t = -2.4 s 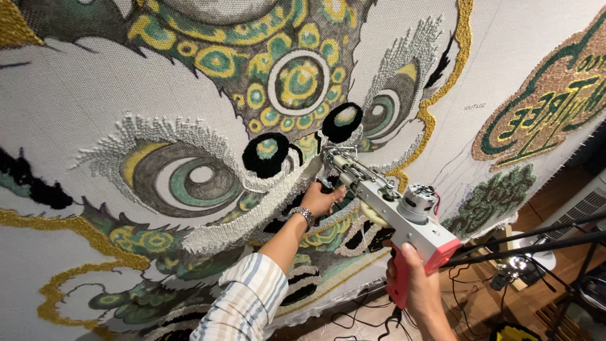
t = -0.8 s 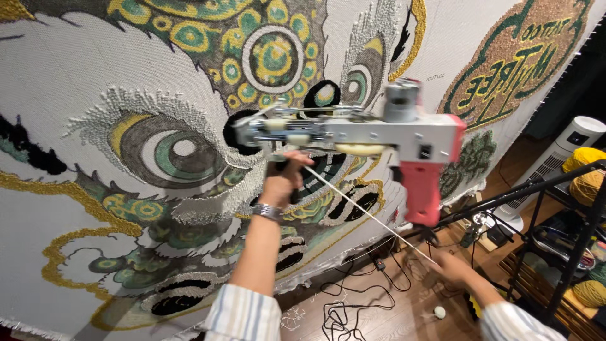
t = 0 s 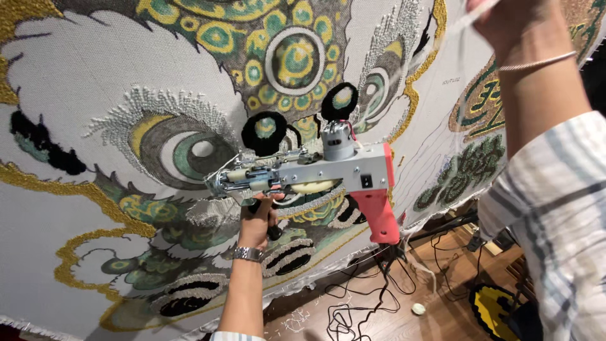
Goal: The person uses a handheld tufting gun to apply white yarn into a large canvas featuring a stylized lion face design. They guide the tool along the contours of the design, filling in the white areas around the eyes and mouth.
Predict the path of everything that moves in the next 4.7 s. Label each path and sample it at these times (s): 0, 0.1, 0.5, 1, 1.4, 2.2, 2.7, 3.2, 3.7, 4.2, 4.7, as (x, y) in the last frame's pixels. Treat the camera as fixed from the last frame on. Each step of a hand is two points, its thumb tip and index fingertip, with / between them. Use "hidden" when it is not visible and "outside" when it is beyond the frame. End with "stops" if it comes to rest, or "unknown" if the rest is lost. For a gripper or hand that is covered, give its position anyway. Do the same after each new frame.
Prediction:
tufting gun with pink handle: (322, 175) (316, 179) (323, 190) (377, 178) (444, 179) (479, 196) (438, 207) (426, 205) (415, 209) (409, 206) (402, 200)
white yarn strand: (427, 114) (438, 89) (440, 143) (326, 252) (366, 253) (399, 264) (366, 264) (344, 256) (335, 253) (332, 252) (330, 249)
left hand: (270, 195)/(275, 201) (264, 200)/(265, 207) (265, 206)/(265, 208) (313, 193)/(313, 193) (372, 200)/(372, 200) (406, 212)/(405, 212) (376, 209)/(369, 210) (358, 203)/(355, 208) (350, 209)/(347, 213) (346, 207)/(341, 213) (343, 204)/(338, 208)

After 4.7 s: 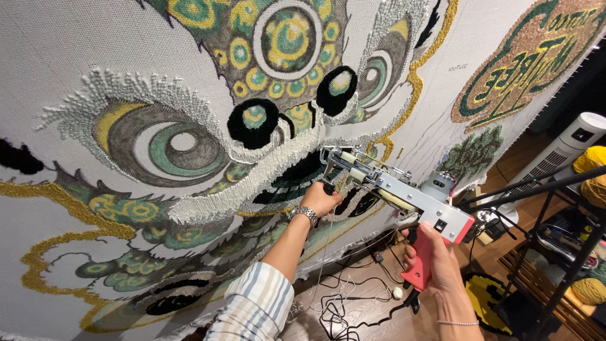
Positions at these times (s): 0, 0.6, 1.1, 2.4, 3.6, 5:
tufting gun with pink handle: (405, 193) (376, 190) (368, 193) (376, 179) (435, 183) (410, 189)
white yarn strand: (327, 244) (324, 237) (323, 234) (344, 229) (352, 237) (334, 242)
left hand: (340, 197)/(335, 201) (314, 184)/(303, 182) (299, 177)/(291, 177) (302, 157)/(293, 160) (372, 177)/(365, 183) (346, 203)/(339, 205)
right hand: (423, 224)/(410, 232) (379, 218)/(380, 224) (365, 222)/(369, 231) (372, 208)/(375, 217) (466, 227)/(437, 219) (436, 225)/(416, 227)

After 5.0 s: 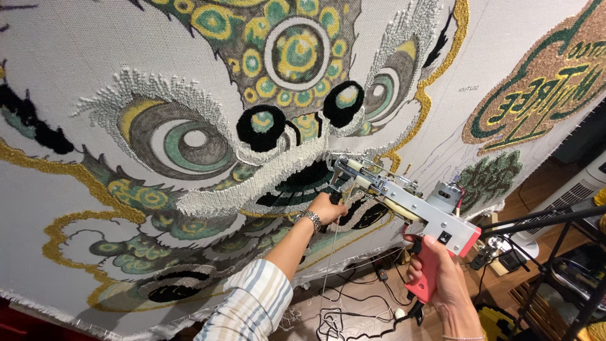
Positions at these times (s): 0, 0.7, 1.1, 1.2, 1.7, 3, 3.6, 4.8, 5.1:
tufting gun with pink handle: (409, 203) (407, 198) (403, 195) (399, 195) (371, 201) (375, 192) (410, 190) (428, 204) (416, 204)
white yarn strand: (332, 248) (336, 245) (333, 241) (331, 242) (331, 243) (337, 244) (336, 241) (349, 249) (338, 249)
left hand: (347, 211)/(340, 212) (346, 201)/(342, 203) (345, 200)/(340, 202) (344, 197)/(339, 200) (314, 175)/(305, 178) (315, 162)/(308, 167) (359, 184)/(357, 170) (364, 196)/(367, 201) (351, 205)/(351, 209)
right hand: (428, 238)/(410, 239) (421, 229)/(404, 232) (417, 226)/(408, 227) (412, 226)/(404, 228) (366, 228)/(369, 234) (370, 220)/(373, 230) (422, 227)/(415, 225) (449, 243)/(427, 241) (434, 239)/(413, 240)

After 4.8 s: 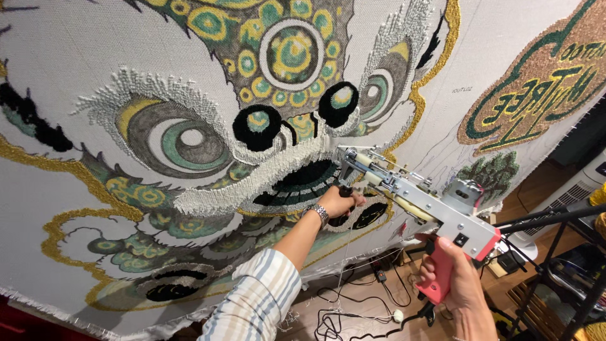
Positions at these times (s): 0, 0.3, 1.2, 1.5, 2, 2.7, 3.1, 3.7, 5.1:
tufting gun with pink handle: (424, 203) (412, 203) (396, 190) (387, 193) (388, 194) (387, 192) (384, 191) (380, 190) (384, 184)
white yarn strand: (347, 248) (336, 249) (334, 242) (329, 237) (329, 238) (326, 236) (339, 211) (343, 244) (350, 229)
left hand: (361, 195)/(364, 201) (348, 204)/(349, 209) (341, 189)/(340, 191) (339, 187)/(337, 190) (337, 193)/(334, 194) (335, 187)/(330, 190) (333, 171)/(326, 184) (331, 168)/(324, 178) (337, 158)/(324, 175)
right hand: (444, 241)/(423, 239) (429, 237)/(409, 238) (404, 220)/(394, 223) (389, 219)/(384, 221) (390, 219)/(386, 221) (388, 220)/(384, 224) (383, 218)/(381, 226) (379, 217)/(379, 223) (381, 212)/(380, 217)

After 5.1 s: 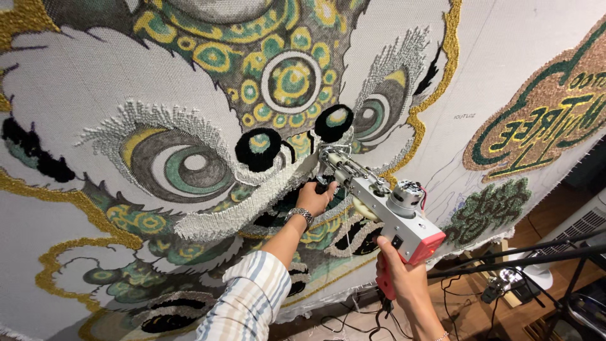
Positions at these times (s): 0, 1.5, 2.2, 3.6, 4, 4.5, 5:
tufting gun with pink handle: (383, 210) (441, 221) (416, 227) (391, 222) (369, 227) (374, 225) (377, 221)
white yarn strand: (350, 256) (371, 261) (344, 272) (342, 261) (333, 268) (334, 266) (331, 262)
left hand: (337, 183)/(325, 200) (379, 209)/(378, 210) (353, 227)/(354, 231) (343, 215)/(337, 218) (323, 202)/(306, 206) (326, 198)/(305, 195) (328, 193)/(313, 200)
right hand: (380, 240)/(380, 245) (465, 266)/(443, 258) (434, 264)/(421, 267) (393, 252)/(387, 255) (361, 255)/(364, 263) (366, 252)/(368, 260) (370, 249)/(373, 257)

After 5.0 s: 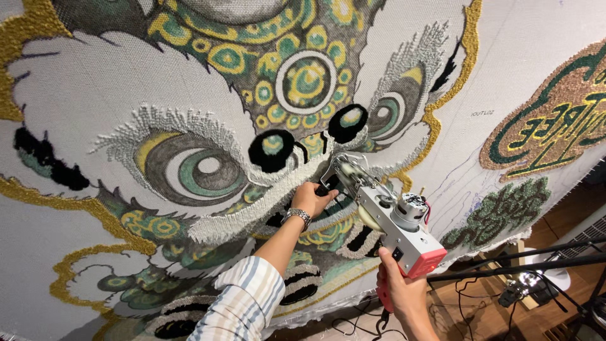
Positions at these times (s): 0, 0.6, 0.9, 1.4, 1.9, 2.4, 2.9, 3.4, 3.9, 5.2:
tufting gun with pink handle: (388, 222) (388, 219) (385, 217) (390, 219) (435, 216) (456, 226) (435, 230) (431, 227) (412, 221) (390, 218)
white yarn strand: (341, 263) (341, 261) (359, 262) (362, 264) (373, 255) (378, 269) (361, 274) (359, 273) (353, 267) (360, 252)
left hand: (337, 194)/(322, 201) (338, 188)/(322, 192) (337, 189)/(323, 201) (342, 187)/(329, 199) (379, 204)/(375, 201) (393, 213)/(391, 214) (371, 228)/(371, 231) (366, 229)/(363, 233) (362, 215)/(356, 219) (342, 194)/(330, 203)
right hand: (382, 251)/(385, 259) (384, 247)/(386, 256) (381, 248)/(383, 260) (384, 251)/(388, 259) (451, 256)/(442, 257) (483, 269)/(455, 259) (455, 268)/(439, 271) (451, 264)/(442, 271) (422, 255)/(418, 257) (390, 248)/(393, 252)

